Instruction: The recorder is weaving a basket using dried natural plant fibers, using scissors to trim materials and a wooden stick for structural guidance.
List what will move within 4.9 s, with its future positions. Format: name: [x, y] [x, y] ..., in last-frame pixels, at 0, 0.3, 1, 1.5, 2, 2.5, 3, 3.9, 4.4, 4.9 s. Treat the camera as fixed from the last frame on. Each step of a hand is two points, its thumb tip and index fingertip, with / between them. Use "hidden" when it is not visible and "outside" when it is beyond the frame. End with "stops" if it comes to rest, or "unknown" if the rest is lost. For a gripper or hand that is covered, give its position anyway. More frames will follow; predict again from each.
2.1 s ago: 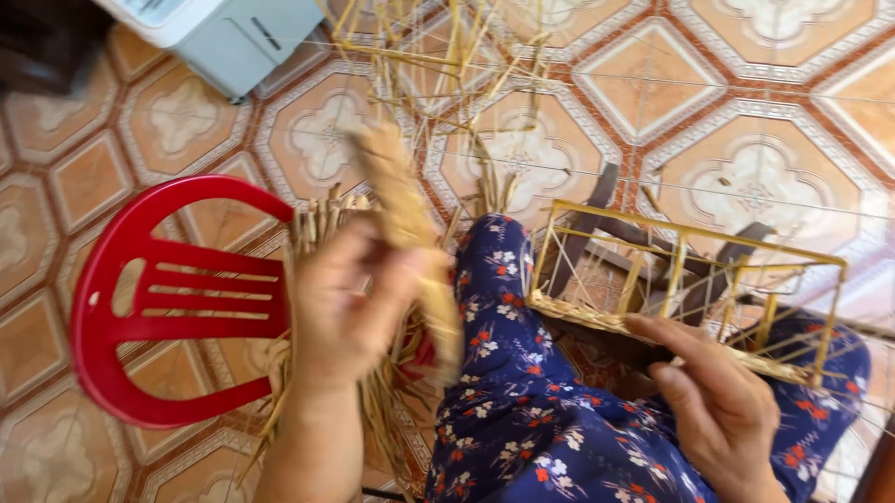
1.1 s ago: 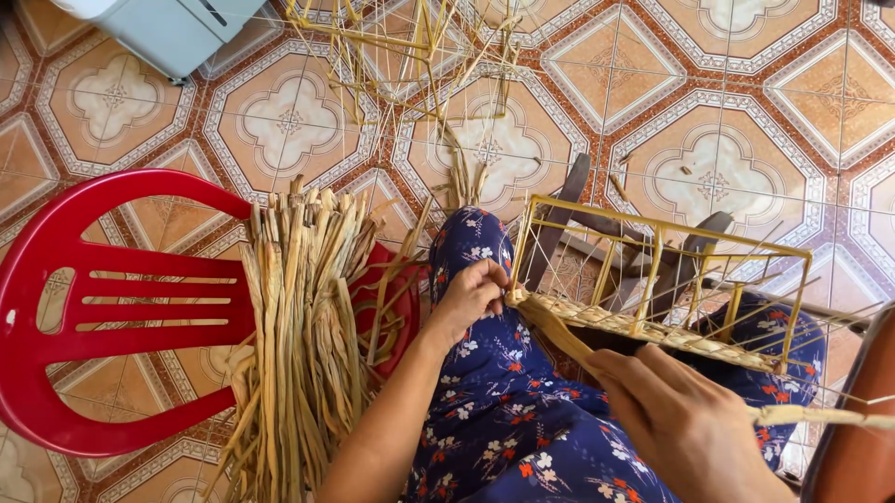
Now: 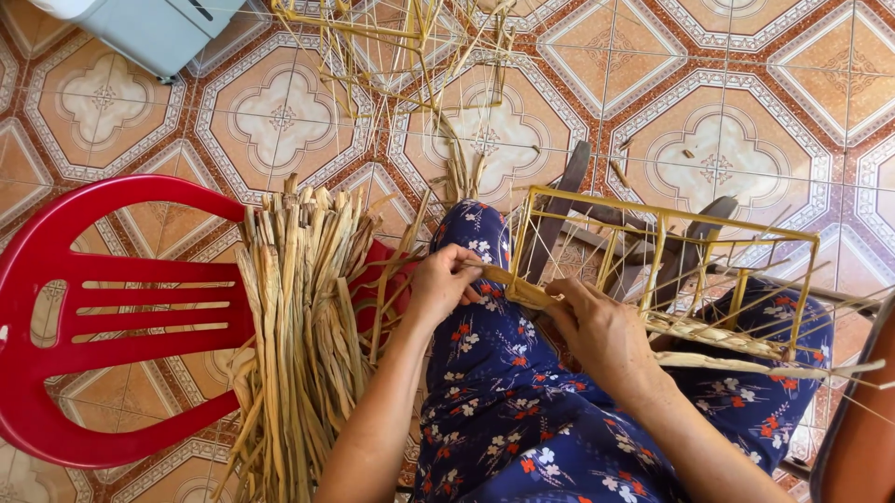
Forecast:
yellow wire basket frame with woven base: [660, 277] [658, 280] [671, 268] [670, 268] [671, 275] [675, 268] [677, 272] [669, 270] [686, 269] [682, 269]
dried plant fiber strand: [650, 358] [631, 342] [614, 370] [628, 366] [624, 368] [608, 342] [613, 355] [600, 354] [663, 333] [630, 301]
left hand: [480, 271]/[481, 265] [439, 272]/[440, 269] [554, 325]/[556, 304] [519, 299]/[519, 279] [474, 273]/[482, 269] [559, 322]/[560, 294] [522, 294]/[524, 287] [537, 285]/[546, 278] [555, 302]/[553, 292] [546, 282]/[548, 273]
right hand: [548, 303]/[556, 292] [526, 299]/[540, 294] [593, 332]/[592, 318] [598, 342]/[602, 324] [570, 355]/[576, 346] [593, 359]/[611, 319] [591, 334]/[567, 309] [602, 340]/[603, 341] [648, 337]/[644, 308] [585, 291]/[604, 240]

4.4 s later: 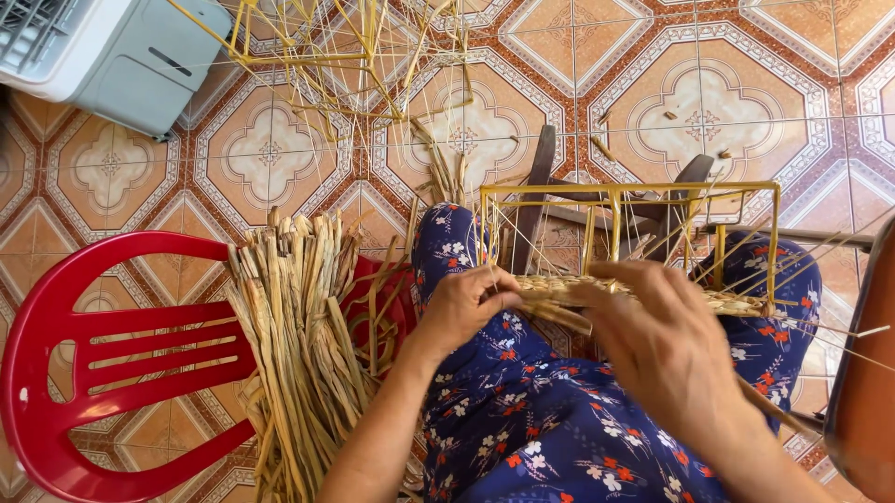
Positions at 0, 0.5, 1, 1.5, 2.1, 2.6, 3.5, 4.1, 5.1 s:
yellow wire basket frame with woven base: [626, 247] [622, 248] [619, 247] [624, 244] [618, 245] [622, 243] [623, 241] [621, 238] [616, 231]
dried plant fiber strand: [615, 314] [579, 289] [573, 388] [642, 208] [640, 321] [624, 337] [590, 351] [608, 374] [603, 371]
left hand: [516, 300]/[513, 290] [502, 282]/[504, 273] [496, 275]/[497, 275] [519, 279]/[514, 276] [519, 300]/[515, 283] [530, 299]/[535, 290] [529, 300]/[525, 276] [541, 276]/[544, 267] [529, 270]/[527, 268]
right hand: [592, 323]/[584, 295] [530, 288]/[532, 237] [523, 305]/[520, 290] [582, 270]/[566, 266] [661, 336]/[630, 334] [574, 304]/[563, 283] [571, 304]/[590, 288] [565, 263]/[567, 249] outside

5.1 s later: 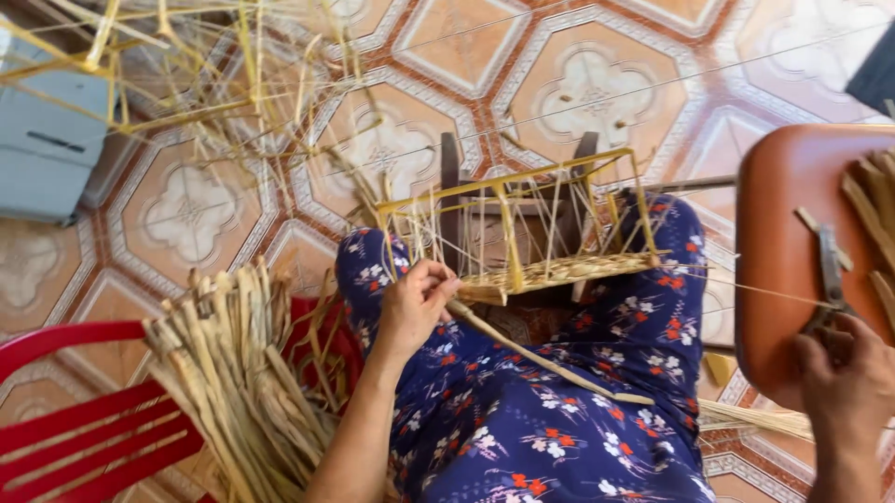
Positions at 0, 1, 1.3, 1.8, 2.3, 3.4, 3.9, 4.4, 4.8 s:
large metal scissors: [832, 293] [566, 381] [539, 362] [525, 346] [517, 337] [494, 335] [748, 343] [698, 347] [698, 347]
dried plant fiber strand: [538, 361] [534, 361] [524, 358] [519, 358] [516, 354] [506, 342] [545, 371] [540, 373] [529, 372]
left hand: [451, 282]/[450, 280] [478, 292]/[470, 294] [479, 291]/[470, 294] [480, 292]/[471, 295] [483, 291]/[474, 296] [485, 288]/[473, 296] [470, 302]/[469, 290] [465, 296]/[468, 288] [461, 290]/[457, 286]
right hand: [806, 346]/[839, 336] [578, 401]/[571, 369] [546, 374]/[541, 355] [549, 357]/[536, 348] [548, 343]/[537, 359] [525, 346]/[519, 368] [795, 334]/[776, 333] [731, 301]/[723, 281] [467, 270]/[471, 265]

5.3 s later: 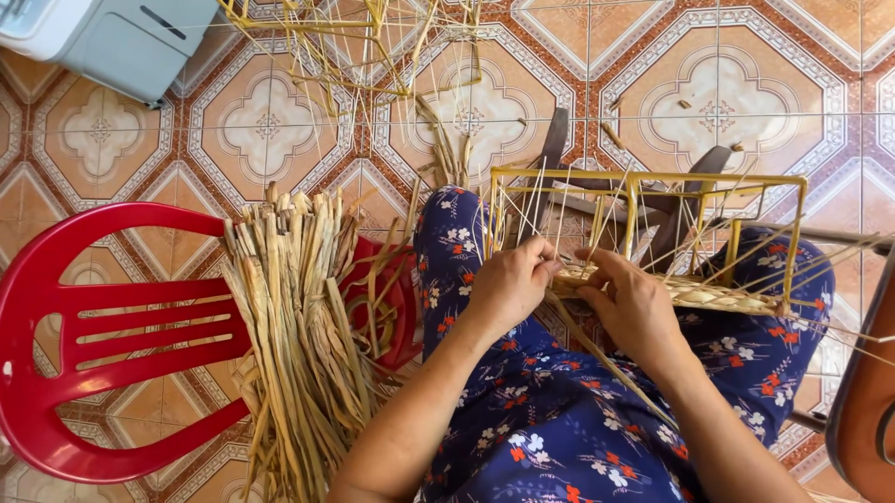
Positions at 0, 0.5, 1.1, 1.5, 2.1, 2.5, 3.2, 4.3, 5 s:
dried plant fiber strand: [615, 370] [600, 378] [588, 365] [588, 365] [637, 395] [619, 374] [570, 325] [632, 363] [624, 354]
dried plant fiber strand: hidden hidden hidden [377, 318] [557, 330] [723, 340] [707, 348] [640, 153] [732, 331]
left hand: [560, 262]/[553, 263] [531, 272]/[526, 257] [358, 315]/[332, 317] [382, 295]/[398, 289] [555, 286]/[552, 268] [549, 287]/[544, 277] [557, 278]/[550, 275] [566, 274]/[568, 271] [582, 305]/[560, 279]
right hand: [582, 292]/[581, 253] [587, 299]/[607, 237] [622, 308]/[617, 283] [584, 327]/[574, 293] [704, 352]/[701, 326] [581, 284]/[589, 275] [574, 296]/[584, 283] [598, 288]/[596, 252] [634, 307]/[645, 301]

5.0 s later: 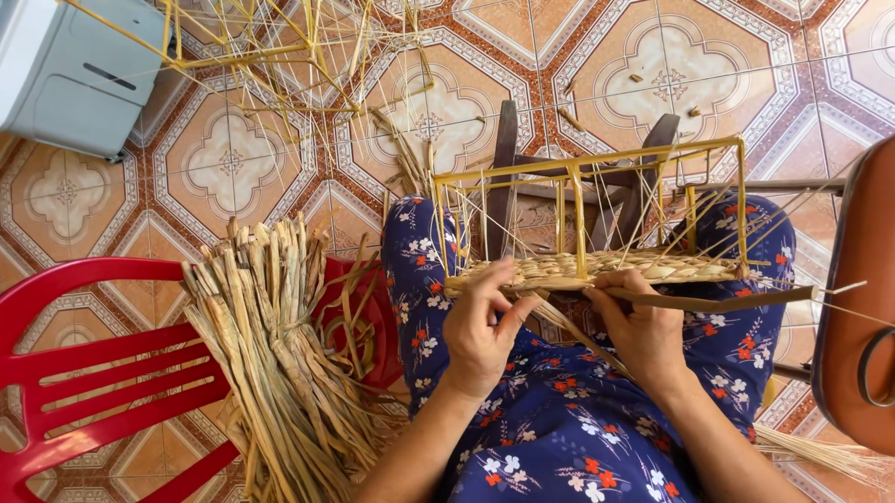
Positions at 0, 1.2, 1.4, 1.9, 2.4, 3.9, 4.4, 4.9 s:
dried plant fiber strand: [587, 341] [657, 283] [691, 248] [459, 310] [670, 291] [560, 174] [615, 222] [650, 324]
dried plant fiber strand: [685, 302] [706, 321] [692, 297] [615, 367] [617, 362] [720, 330] [722, 314] [692, 290]
left hand: [534, 301]/[508, 279] [550, 287]/[552, 279] [549, 278]/[545, 274] [537, 260]/[537, 263] [553, 275]/[551, 263] [564, 256]/[559, 257] [566, 288]/[553, 258] [567, 292]/[569, 263]
right hand: [591, 292]/[601, 285] [566, 272]/[571, 256] [591, 291]/[590, 271] [556, 284]/[554, 274] [607, 278]/[611, 268] [593, 230]/[592, 200] [622, 234]/[617, 222] [657, 301]/[655, 297]

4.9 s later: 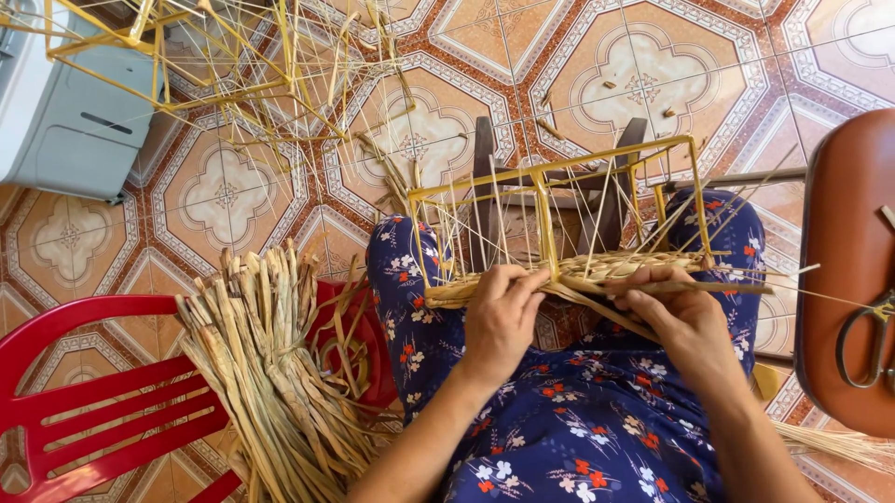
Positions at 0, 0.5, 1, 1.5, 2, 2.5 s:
dried plant fiber strand: [629, 323] [615, 251] [663, 231] [679, 291] [682, 288] [626, 364]
dried plant fiber strand: [664, 286] [598, 306] [603, 304] [613, 319] [634, 246] [617, 251]
left hand: [546, 297]/[544, 270] [564, 275]/[561, 272] [577, 265]/[577, 265] [576, 266]/[582, 260] [588, 278]/[585, 272] [584, 277]/[578, 269]
right hand: [634, 300]/[632, 296] [623, 269]/[606, 258] [601, 270]/[607, 237] [635, 298]/[637, 297] [673, 278]/[642, 271] [608, 280]/[606, 264]

